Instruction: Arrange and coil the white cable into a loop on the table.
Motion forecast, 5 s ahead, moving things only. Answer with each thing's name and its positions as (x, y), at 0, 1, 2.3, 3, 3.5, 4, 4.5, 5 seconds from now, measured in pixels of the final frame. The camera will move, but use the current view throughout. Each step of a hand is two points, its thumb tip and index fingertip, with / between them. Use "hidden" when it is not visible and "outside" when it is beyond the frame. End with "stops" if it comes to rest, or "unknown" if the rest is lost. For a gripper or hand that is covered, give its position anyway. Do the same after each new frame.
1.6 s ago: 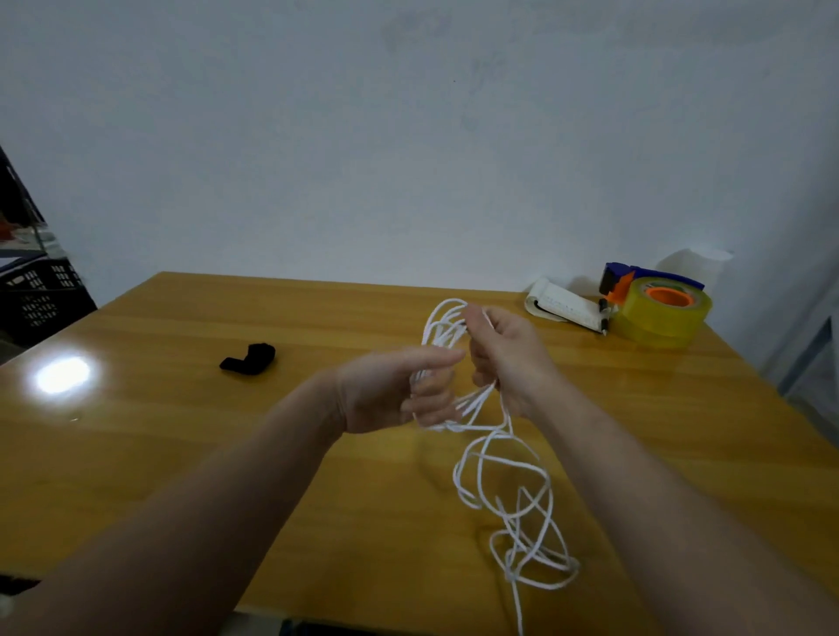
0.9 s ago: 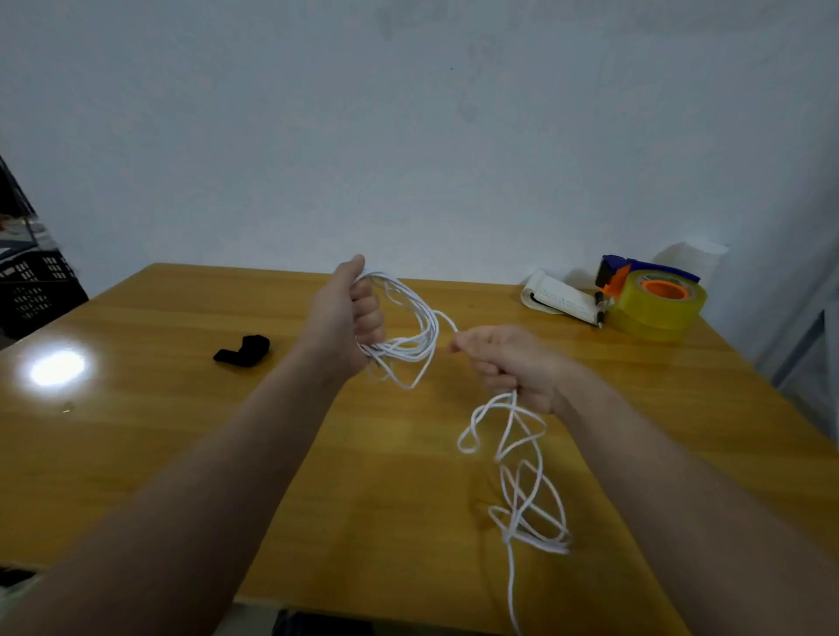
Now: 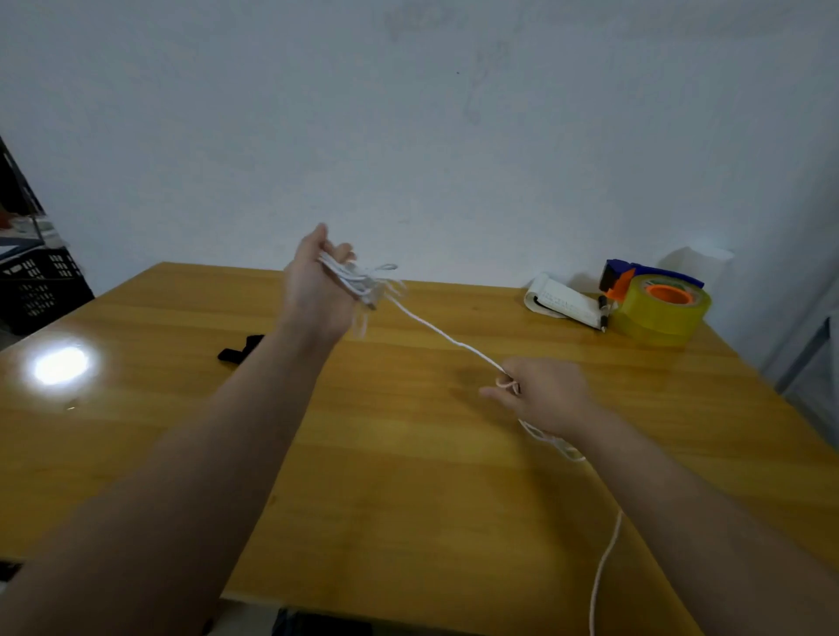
white cable: (361, 282) (455, 372) (434, 362) (331, 281) (425, 327) (446, 340) (353, 277) (367, 286)
left hand: (326, 228)/(328, 250) (466, 297)/(472, 344) (455, 302)/(434, 326) (314, 222)/(315, 252) (418, 251)/(394, 285) (449, 261)/(400, 290) (324, 219)/(340, 223) (361, 237)/(370, 237)
right hand: (481, 379)/(511, 385) (471, 293)/(478, 324) (449, 341)/(481, 314) (591, 276)/(580, 288) (439, 264)/(443, 248) (484, 253)/(490, 271) (490, 354)/(490, 360) (477, 352)/(472, 359)

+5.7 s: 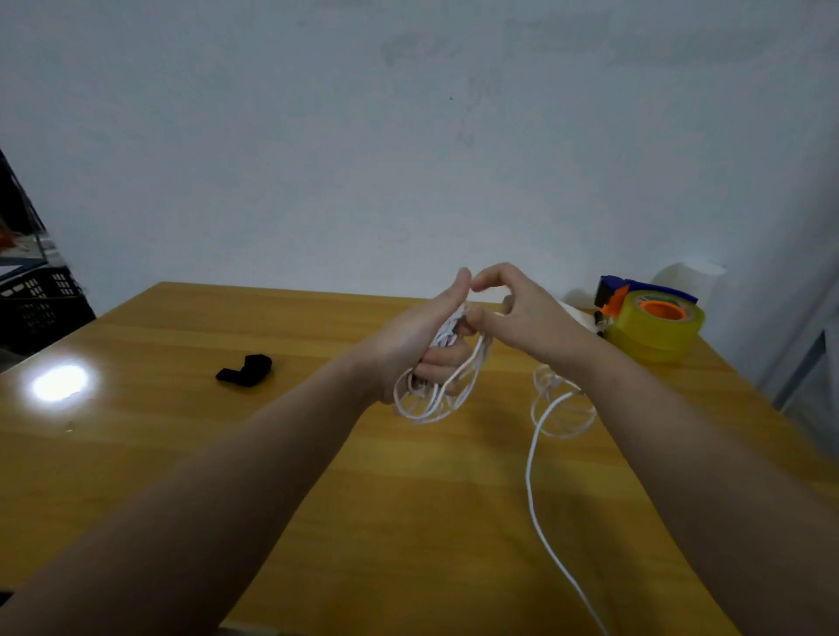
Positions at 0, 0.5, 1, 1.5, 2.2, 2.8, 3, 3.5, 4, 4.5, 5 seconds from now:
white cable: (446, 378) (464, 374) (454, 387) (467, 426) (471, 387) (435, 364) (352, 348) (403, 317) (346, 321) (423, 362) (462, 394)
left hand: (477, 277)/(474, 335) (474, 321)/(449, 345) (453, 330)/(429, 343) (463, 391)/(477, 391) (460, 330)/(477, 350) (416, 289)/(392, 335) (346, 288)/(314, 330) (386, 253)/(367, 295) (347, 274)/(348, 292) (441, 292)/(442, 339) (477, 295)/(456, 355)
right hand: (451, 306)/(464, 284) (471, 345)/(464, 344) (453, 363)/(454, 347) (477, 371)/(491, 372) (489, 347)/(498, 345) (460, 364)/(460, 366) (543, 339)/(546, 350) (501, 353)/(501, 388) (478, 378)/(467, 379) (446, 327)/(428, 334) (488, 295)/(499, 321)

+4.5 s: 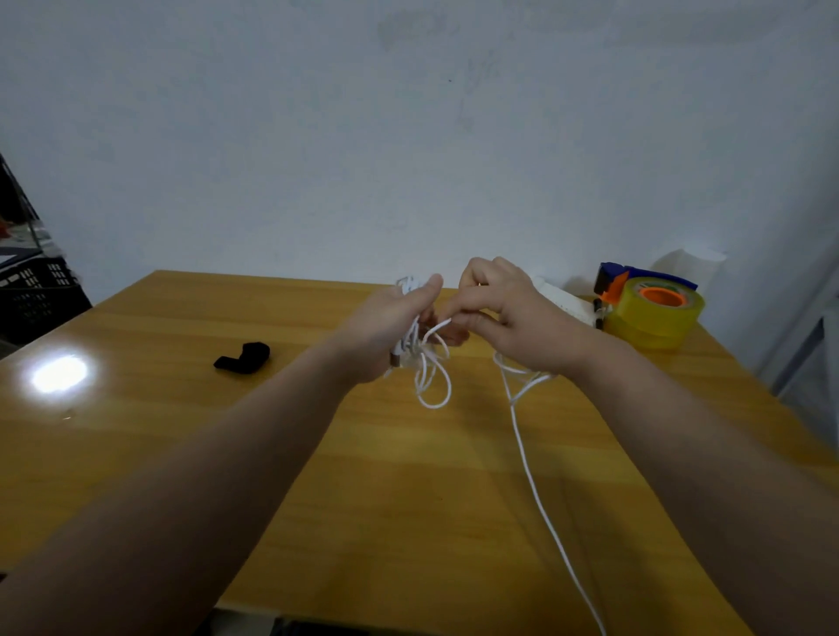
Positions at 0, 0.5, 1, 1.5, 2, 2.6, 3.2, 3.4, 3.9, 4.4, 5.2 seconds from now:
white cable: (422, 348) (461, 378) (462, 359) (469, 359) (443, 330) (369, 298) (354, 270) (359, 276) (394, 299) (457, 349) (442, 325)
left hand: (440, 277)/(441, 324) (477, 279)/(455, 339) (468, 273)/(451, 324) (470, 294)/(452, 320) (455, 283)/(438, 303) (337, 245)/(334, 254) (320, 228)/(318, 242) (322, 234)/(313, 244) (372, 239)/(375, 260) (464, 269)/(471, 312) (436, 255)/(410, 292)
right hand: (445, 311)/(427, 319) (487, 280)/(498, 307) (468, 332)/(459, 330) (485, 300)/(489, 324) (528, 280)/(559, 325) (492, 363)/(480, 349) (480, 332)/(475, 344) (503, 322)/(496, 326) (435, 361)/(443, 355) (428, 295)/(464, 283) (488, 293)/(460, 296)

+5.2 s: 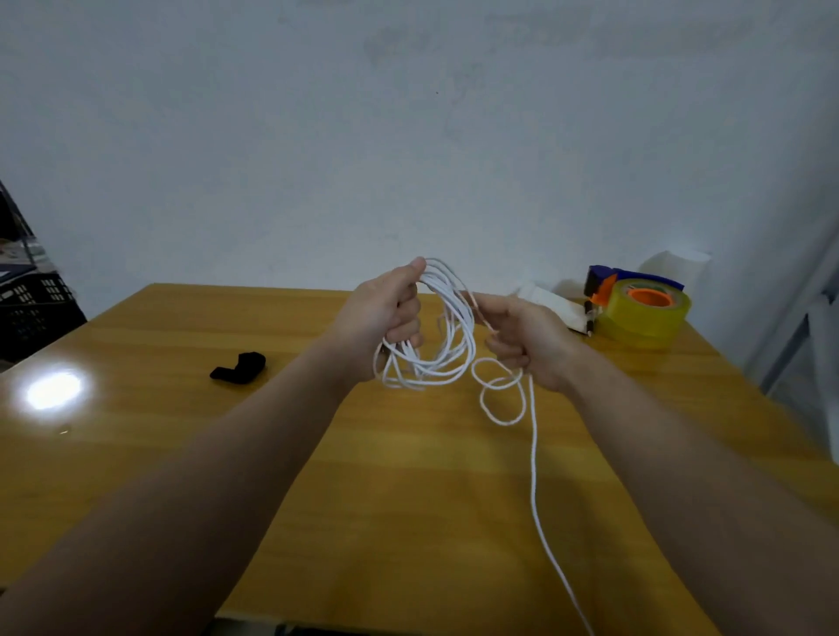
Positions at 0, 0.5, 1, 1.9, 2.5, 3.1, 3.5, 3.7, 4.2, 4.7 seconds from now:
white cable: (433, 330) (465, 346) (425, 316) (381, 333) (433, 370) (372, 359) (415, 330) (413, 319) (383, 337) (438, 365)
left hand: (424, 263)/(400, 298) (466, 305)/(445, 331) (413, 264)/(407, 287) (407, 283)/(417, 298) (468, 281)/(446, 353) (410, 283)/(379, 321) (413, 260)/(383, 296) (400, 252)/(387, 292) (392, 290)/(396, 300) (471, 329)/(478, 341)
right hand: (477, 298)/(450, 302) (469, 317)/(487, 322) (482, 319)/(479, 351) (454, 328)/(437, 332) (464, 297)/(510, 302) (515, 289)/(494, 286) (490, 340)/(480, 361) (468, 366)/(454, 372) (439, 386)/(445, 392) (433, 349)/(469, 323)

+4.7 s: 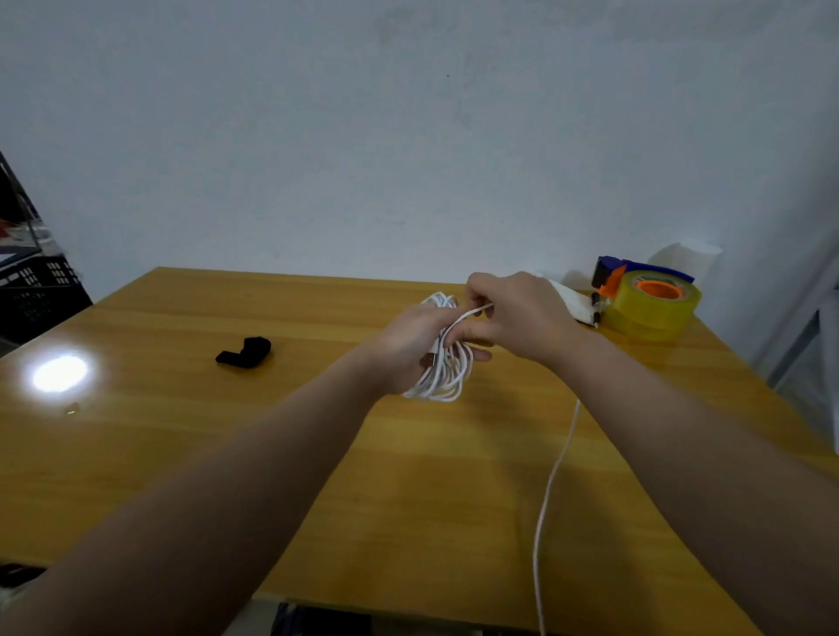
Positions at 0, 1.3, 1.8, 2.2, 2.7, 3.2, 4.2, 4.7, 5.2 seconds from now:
white cable: (446, 351) (445, 365) (453, 382) (441, 353) (443, 353) (380, 300) (428, 357) (411, 375) (425, 315)
left hand: (479, 316)/(486, 329) (452, 294)/(427, 343) (448, 298)/(448, 365) (427, 292)/(429, 326) (442, 282)/(422, 326) (352, 247)/(355, 272) (461, 296)/(439, 343) (461, 318)/(405, 333) (425, 250)/(395, 286)
right hand: (441, 336)/(478, 310) (449, 341)/(450, 340) (454, 341)/(465, 340) (443, 336)/(437, 330) (480, 287)/(489, 317) (457, 360)/(430, 362) (470, 295)/(510, 284) (488, 260)/(509, 276) (480, 286)/(479, 310)

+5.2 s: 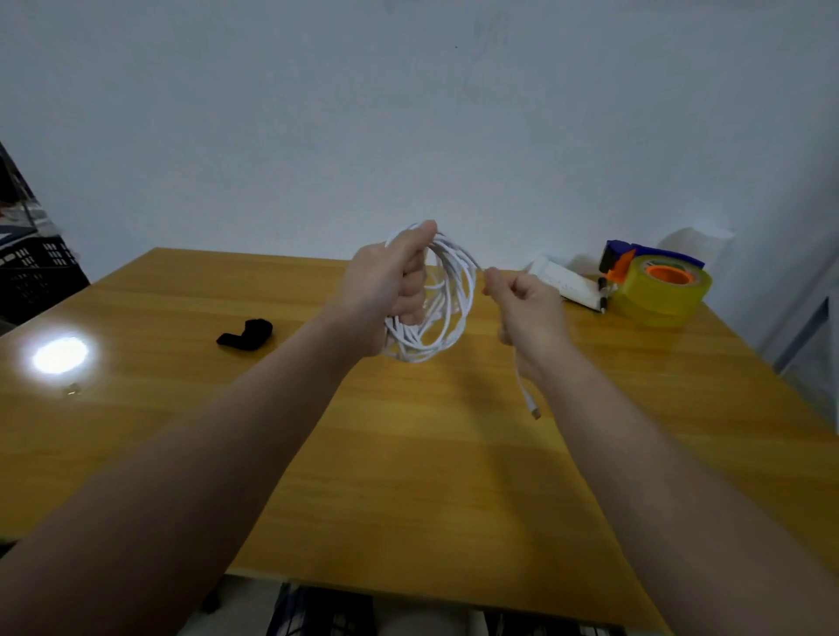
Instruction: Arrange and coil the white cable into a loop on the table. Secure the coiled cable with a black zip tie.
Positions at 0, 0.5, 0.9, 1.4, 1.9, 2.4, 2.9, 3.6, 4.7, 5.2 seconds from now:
white cable: (433, 296) (436, 291) (446, 293) (458, 295) (456, 299) (421, 373) (397, 386) (299, 365) (373, 374) (368, 356)
black cable tie strap: (249, 336) (249, 336) (249, 336) (249, 336) (249, 336) (249, 336) (249, 336) (249, 336) (420, 305) (453, 320)
left hand: (435, 228)/(403, 265) (420, 223)/(402, 270) (421, 238)/(427, 297) (467, 288)/(473, 315) (480, 351)/(485, 298) (420, 363)/(405, 382) (411, 363)/(401, 359) (304, 310)/(293, 319) (378, 319)/(382, 310) (382, 307)/(381, 316)
right hand: (489, 268)/(487, 292) (456, 301)/(449, 302) (526, 289)/(453, 287) (486, 285)/(455, 297) (466, 297)/(438, 299) (458, 276)/(445, 249) (386, 328)/(389, 337) (295, 314)/(294, 332) (406, 300)/(401, 298) (472, 345)/(478, 343)

